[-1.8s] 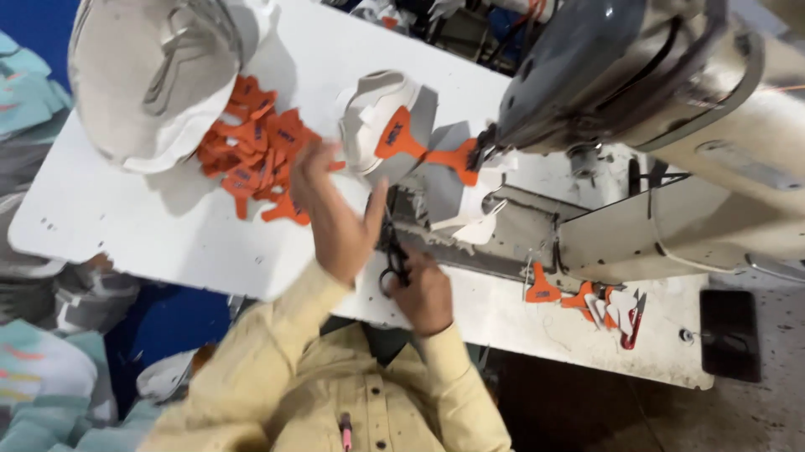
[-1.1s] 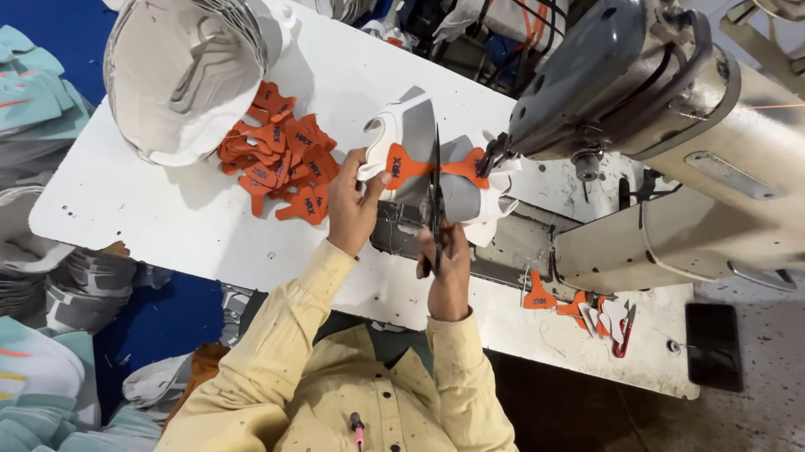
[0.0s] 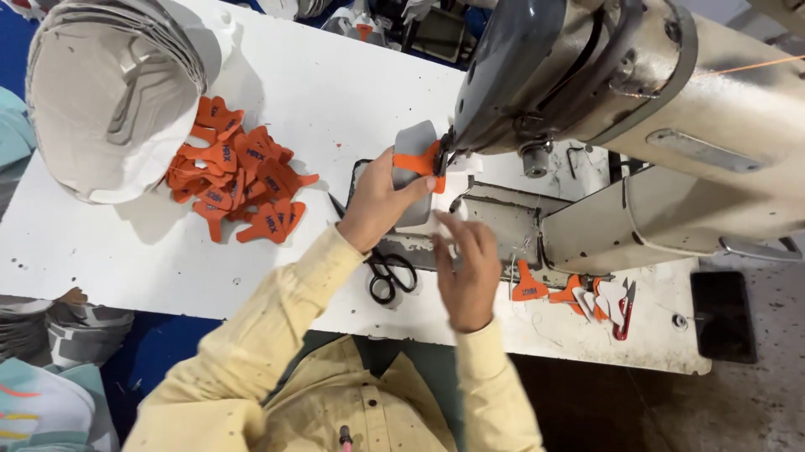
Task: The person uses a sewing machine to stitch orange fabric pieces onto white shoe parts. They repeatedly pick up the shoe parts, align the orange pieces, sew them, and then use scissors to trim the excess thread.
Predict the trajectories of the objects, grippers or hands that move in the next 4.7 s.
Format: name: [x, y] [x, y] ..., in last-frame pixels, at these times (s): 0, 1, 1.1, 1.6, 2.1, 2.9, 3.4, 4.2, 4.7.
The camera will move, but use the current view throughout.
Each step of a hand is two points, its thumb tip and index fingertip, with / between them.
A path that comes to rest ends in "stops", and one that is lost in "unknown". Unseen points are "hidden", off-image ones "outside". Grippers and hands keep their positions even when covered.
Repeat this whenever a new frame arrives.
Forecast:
white and grey shoe upper with orange patch: [424, 171] [425, 177] [424, 180] [434, 186] [428, 186] [434, 175] [429, 164] [433, 147] [433, 147]
white and grey shoe upper with white loop: [113, 110] [113, 110] [113, 110] [113, 110] [113, 110] [113, 110] [113, 110] [113, 110] [101, 170]
left hand: [433, 179]/[424, 161] [416, 176]/[411, 167] [411, 179]/[407, 174] [405, 190]/[403, 177] [406, 222]/[410, 189] [429, 216]/[428, 180] [406, 188]/[417, 167] [300, 174]/[263, 142] [58, 225]/[37, 228]
right hand: [437, 237]/[442, 213] [463, 209]/[459, 181] [464, 210]/[459, 180] [455, 222]/[460, 183] [461, 194]/[453, 184] [476, 172]/[464, 164] [536, 219]/[538, 195] [558, 297]/[572, 279] [451, 298]/[443, 284]

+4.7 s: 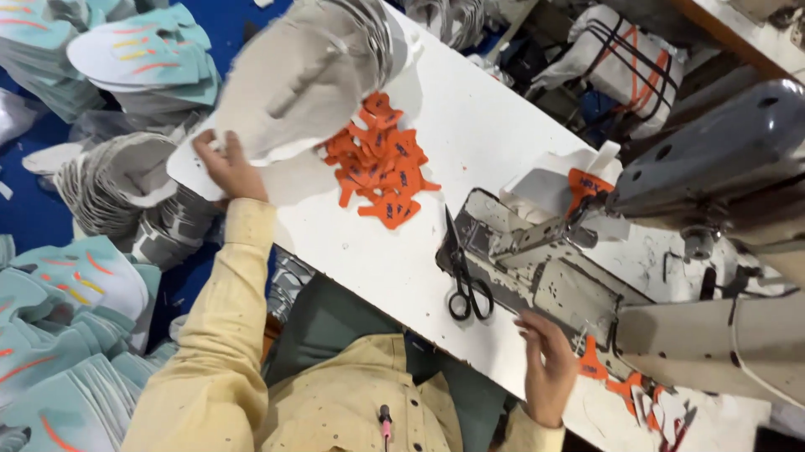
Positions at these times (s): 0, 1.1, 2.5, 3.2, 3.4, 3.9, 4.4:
white and grey shoe upper with white loop: [277, 107] [517, 248] [510, 240] stops
left hand: [235, 136]/[220, 132] [539, 284]/[536, 250] [515, 284]/[511, 273] [505, 289]/[495, 280] [507, 285]/[496, 277] stops
right hand: [529, 331]/[526, 315] [566, 316]/[552, 292] [538, 298]/[537, 281] [537, 304]/[535, 283] [537, 305]/[536, 283] [547, 302]/[535, 281] [544, 299]/[531, 282]

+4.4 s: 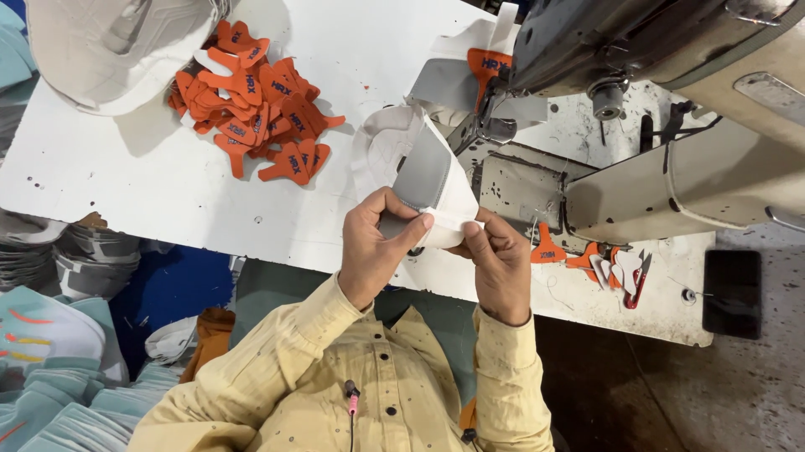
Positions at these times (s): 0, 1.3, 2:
orange HRX fabric patch: [291, 163] [279, 178] [427, 203]
left hand: [430, 218]/[412, 223] [277, 185]/[271, 177] [420, 203]/[414, 194]
right hand: [472, 224]/[457, 210] [463, 221]/[466, 210] [457, 212]/[459, 197]

